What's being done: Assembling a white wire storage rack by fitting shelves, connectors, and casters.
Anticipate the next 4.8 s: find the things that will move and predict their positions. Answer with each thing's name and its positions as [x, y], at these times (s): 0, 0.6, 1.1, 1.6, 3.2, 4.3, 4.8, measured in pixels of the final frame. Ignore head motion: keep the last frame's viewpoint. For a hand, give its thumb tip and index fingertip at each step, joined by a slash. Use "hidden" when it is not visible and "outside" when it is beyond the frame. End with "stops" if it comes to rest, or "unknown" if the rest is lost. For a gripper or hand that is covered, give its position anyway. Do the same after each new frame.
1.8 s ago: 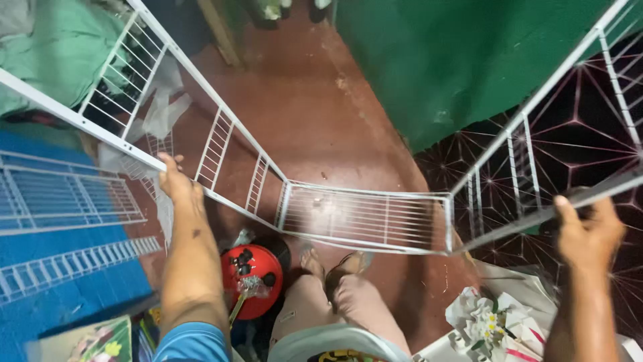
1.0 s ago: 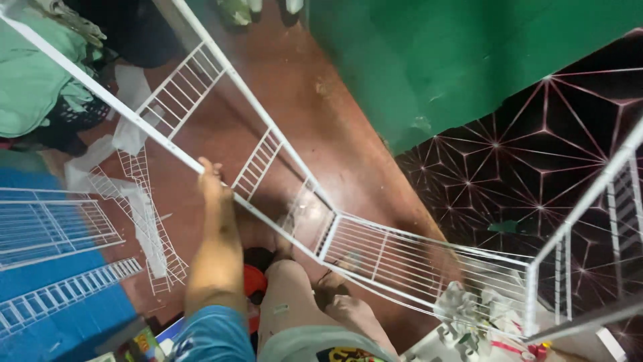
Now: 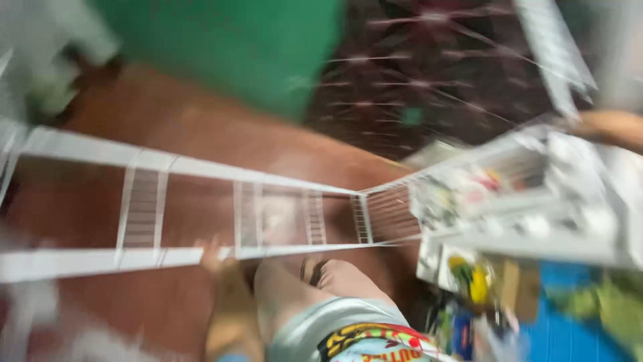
white wire rack frame: [332, 216] [338, 206] [284, 208] [280, 259] [305, 193] [291, 167] [272, 156]
black caster wheel: hidden outside hidden hidden hidden hidden [430, 140]
left hand: [179, 265]/[160, 273] [210, 203]/[214, 211] [225, 233]/[226, 233] [227, 213]/[196, 196] [150, 159]/[184, 132] [165, 126]/[203, 126] [415, 163]/[410, 126]
right hand: [560, 165]/[547, 122] [642, 192]/[641, 159] unknown

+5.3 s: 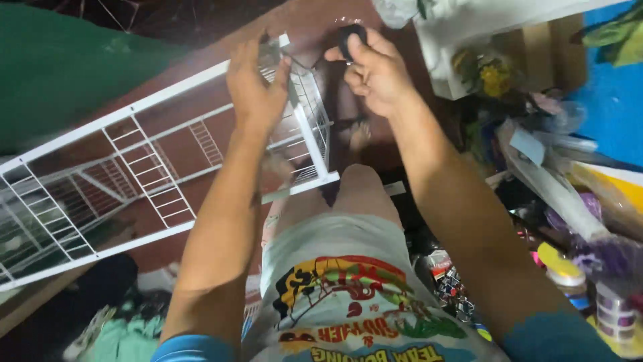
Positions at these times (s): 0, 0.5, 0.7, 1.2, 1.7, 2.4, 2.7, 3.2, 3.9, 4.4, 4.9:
white wire rack frame: [161, 171] [172, 161] [178, 159] [185, 166] [257, 154] stops
black caster wheel: [352, 40] [353, 15] [353, 7] outside [302, 8] [242, 286] [316, 277] hidden hidden [259, 319] [229, 233]
black square plastic tube insert: hidden hidden hidden hidden hidden hidden hidden hidden [289, 297] [233, 353] [200, 255]
left hand: [286, 60]/[262, 24] [323, 45]/[313, 21] [326, 34]/[317, 18] [328, 33]/[317, 18] [272, 43]/[235, 16] [241, 273]/[234, 264] [307, 279]/[303, 276] [326, 278]/[327, 277] [307, 276]/[303, 278] [247, 318]/[244, 313] [229, 218]/[217, 217]
right hand: [356, 37]/[347, 36] [355, 21]/[349, 0] [359, 15]/outside [362, 2]/outside [315, 9]/outside [242, 313]/[226, 315] [285, 295]/[279, 292] [296, 271]/[293, 271] [297, 275]/[295, 279] [242, 317]/[242, 317] [229, 209]/[222, 203]

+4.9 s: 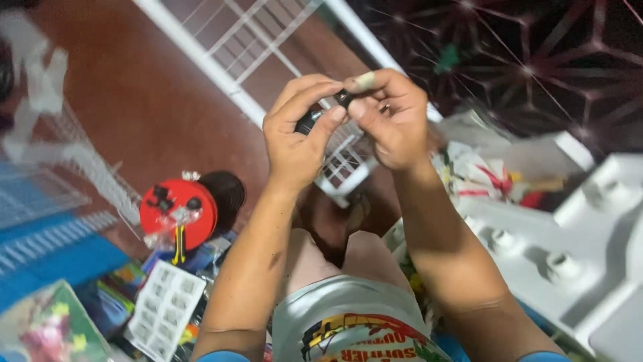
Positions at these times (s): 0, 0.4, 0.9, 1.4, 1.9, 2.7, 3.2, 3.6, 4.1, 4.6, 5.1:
white wire rack frame: [271, 50] [271, 50] [278, 27] [264, 26] [250, 36] [314, 106] [314, 106] [314, 106] [314, 106] [314, 106] [326, 147]
black caster wheel: [308, 120] [436, 65] hidden hidden hidden hidden hidden hidden hidden hidden [392, 201]
black square plastic tube insert: [344, 99] [503, 62] [527, 48] [520, 47] [525, 48] [514, 44] hidden hidden hidden hidden hidden
black square plastic tube insert: hidden hidden hidden hidden hidden hidden hidden hidden [83, 223] [386, 196] [406, 183]
metal hex key: hidden [449, 77] [471, 64] [462, 76] [464, 68] hidden hidden hidden hidden hidden hidden
left hand: [344, 110]/[335, 88] [458, 64]/[459, 32] [467, 70]/[483, 31] [463, 70]/[480, 40] [461, 76]/[488, 29] [485, 56]/outside [175, 191]/[174, 181] [137, 284]/[134, 274] [122, 252]/[122, 240] [355, 176]/[347, 172] [394, 165]/[391, 177]
right hand: [356, 103]/[357, 85] [478, 79]/[483, 73] [482, 63]/[480, 63] [475, 62]/[474, 65] [481, 68]/[478, 61] [445, 97]/[433, 109] [245, 181]/[241, 180] [104, 247]/[91, 243] [88, 224]/[84, 220] [393, 204]/[390, 195] [413, 189]/[407, 184]

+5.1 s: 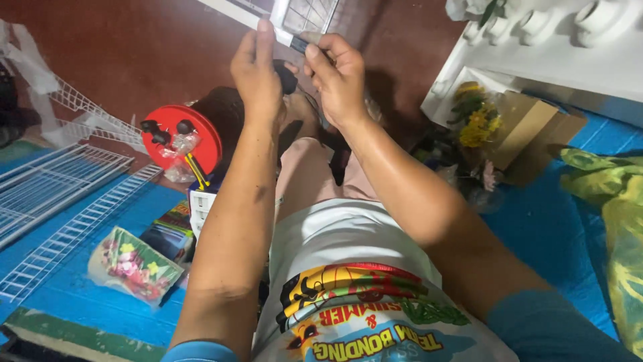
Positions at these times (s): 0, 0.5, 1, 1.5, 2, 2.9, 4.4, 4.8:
white wire rack frame: [276, 15] [260, 11] outside outside outside outside outside outside
black caster wheel: [286, 78] [292, 78] hidden hidden hidden hidden outside outside
black square plastic tube insert: [299, 44] [302, 46] [324, 51] [364, 73] hidden hidden hidden hidden
left hand: [262, 24]/[278, 42] [271, 25]/[287, 39] [313, 41]/[287, 18] [330, 61]/[327, 54] [331, 80]/[336, 65] outside outside outside
right hand: [310, 50]/[305, 45] [306, 47]/[306, 37] [368, 11]/[339, 16] [420, 2]/outside [410, 3]/outside outside outside outside

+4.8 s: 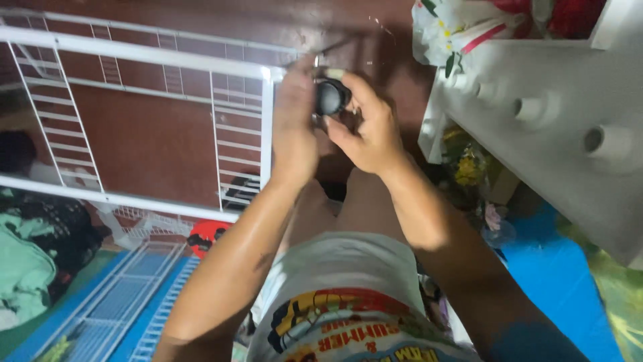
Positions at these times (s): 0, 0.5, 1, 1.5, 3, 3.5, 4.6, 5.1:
black caster wheel: [330, 97] [326, 75] [306, 70] [307, 74] [299, 90] [302, 76] [269, 75] [258, 68]
left hand: [300, 81]/[309, 56] [300, 88]/[310, 74] [283, 85]/[293, 74] [286, 87]/[291, 64] [272, 93]/[290, 72] [280, 90]/[291, 70] [265, 83]/[262, 60] [248, 87]/[252, 66]
right hand: [331, 121]/[329, 76] [316, 93]/[323, 52] [302, 88]/[296, 50] [294, 75]/[297, 65] [307, 85]/[311, 95] [296, 90]/[302, 64] [261, 95]/[249, 71] [248, 81]/[261, 68]

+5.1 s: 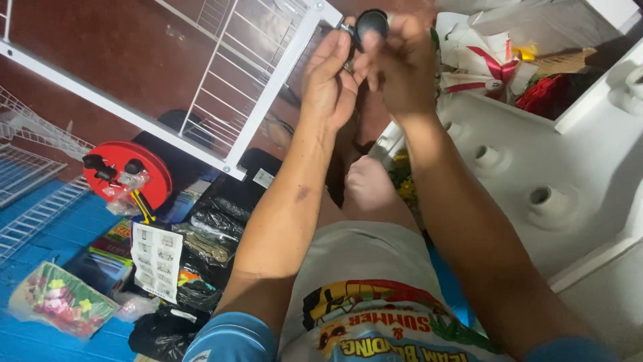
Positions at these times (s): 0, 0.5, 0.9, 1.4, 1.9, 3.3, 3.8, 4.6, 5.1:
left hand: [341, 40]/[354, 22] [335, 30]/[348, 16] [336, 25]/[347, 14] [334, 24]/[348, 11] [339, 30]/[352, 11] [340, 28]/[349, 18] [336, 28]/[351, 6] [325, 36]/[327, 33] [366, 57]/[352, 17]
right hand: [365, 35]/[377, 30] [366, 49]/[376, 21] [354, 49]/[377, 24] [368, 30]/[371, 35] [375, 23]/[365, 27] [356, 37]/[378, 26] [361, 33]/[371, 27] [353, 35]/[358, 16] [354, 17]/[362, 11]

